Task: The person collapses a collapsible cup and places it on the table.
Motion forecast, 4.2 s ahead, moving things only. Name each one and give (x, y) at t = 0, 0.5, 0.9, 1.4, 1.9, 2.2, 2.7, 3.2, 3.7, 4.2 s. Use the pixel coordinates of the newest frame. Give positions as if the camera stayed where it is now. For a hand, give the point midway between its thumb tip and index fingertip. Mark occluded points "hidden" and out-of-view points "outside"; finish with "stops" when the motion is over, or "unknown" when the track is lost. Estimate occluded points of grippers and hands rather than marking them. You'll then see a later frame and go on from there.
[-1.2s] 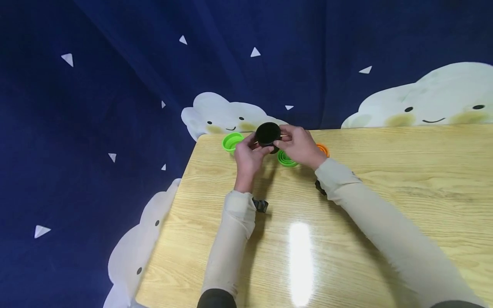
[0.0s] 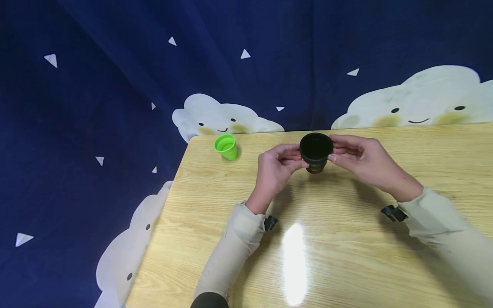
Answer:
black collapsible cup: (316, 151) (331, 157) (331, 160) (331, 167) (337, 170) (339, 159) (329, 157) (323, 149) (327, 150) (326, 151)
left hand: (308, 155) (324, 162) (325, 162) (324, 161) (326, 157) (326, 160) (320, 162) (313, 155) (323, 165) (316, 156)
right hand: (330, 147) (347, 153) (343, 159) (344, 160) (345, 157) (346, 149) (343, 147) (339, 162) (335, 159) (345, 148)

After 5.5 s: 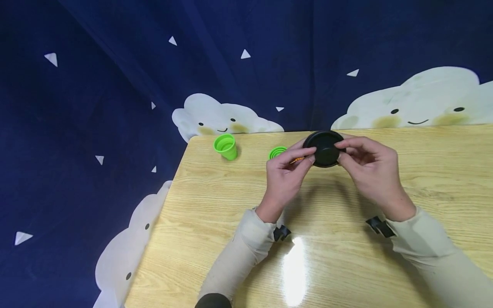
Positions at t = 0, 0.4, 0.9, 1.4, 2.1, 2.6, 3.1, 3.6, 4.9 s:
black collapsible cup: (324, 149) (322, 149) (321, 150) (321, 149) (321, 151) (322, 148) (321, 147) (317, 146) (289, 144)
left hand: (315, 153) (315, 152) (314, 151) (314, 151) (307, 149) (305, 147) (310, 151) (305, 150) (283, 148)
right hand: (341, 151) (333, 152) (336, 149) (334, 151) (339, 148) (340, 144) (339, 143) (331, 145) (299, 145)

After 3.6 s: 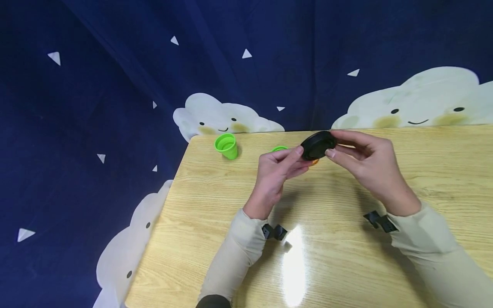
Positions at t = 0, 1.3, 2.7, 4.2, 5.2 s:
black collapsible cup: (318, 145) (288, 142) (254, 149) (249, 156) (250, 161)
left hand: (306, 149) (284, 147) (255, 154) (251, 162) (224, 155)
right hand: (332, 144) (300, 144) (265, 149) (259, 157) (246, 148)

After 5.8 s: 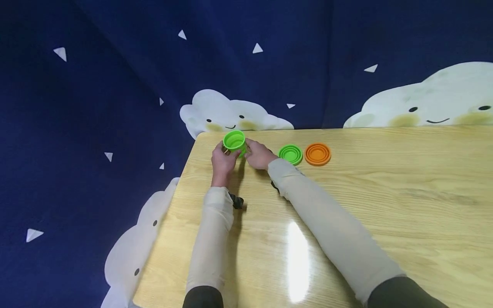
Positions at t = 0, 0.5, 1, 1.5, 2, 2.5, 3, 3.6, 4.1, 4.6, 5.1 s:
green collapsible cup: (235, 142) (235, 143) (243, 138) (261, 137) (287, 138) (320, 142) (343, 149) (348, 155) (347, 158) (347, 166) (347, 171)
left hand: (237, 145) (235, 143) (241, 141) (257, 142) (283, 145) (312, 150) (330, 151) (340, 159) stops
right hand: (247, 145) (246, 143) (250, 140) (267, 140) (294, 142) (327, 145) (352, 149) (358, 152) stops

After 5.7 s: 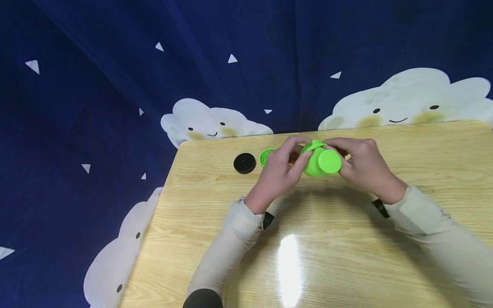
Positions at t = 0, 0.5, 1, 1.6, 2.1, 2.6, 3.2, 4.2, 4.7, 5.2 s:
green collapsible cup: (320, 159) (321, 153) (309, 146) (307, 145) (308, 145) (310, 151) (313, 144) (309, 147) stops
left hand: (313, 150) (312, 165) (302, 153) (302, 153) (300, 151) (300, 153) (305, 146) (301, 149) (298, 144) (293, 139)
right hand: (328, 149) (329, 146) (327, 147) (321, 156) (324, 151) (323, 144) (329, 142) (319, 144) (325, 143) (324, 140)

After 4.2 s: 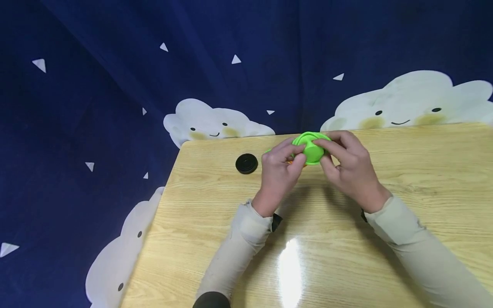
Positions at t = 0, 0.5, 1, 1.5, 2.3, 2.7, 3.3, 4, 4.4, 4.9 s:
green collapsible cup: (312, 148) (312, 147) (311, 145) (307, 145) (308, 144) (305, 144) (298, 142) (263, 145) (243, 150) (225, 159)
left hand: (304, 149) (301, 144) (295, 140) (297, 148) (295, 145) (296, 145) (292, 149) (259, 151) (240, 155) (221, 164)
right hand: (321, 145) (327, 144) (326, 141) (323, 141) (323, 143) (320, 148) (309, 146) (273, 147) (251, 151) (233, 158)

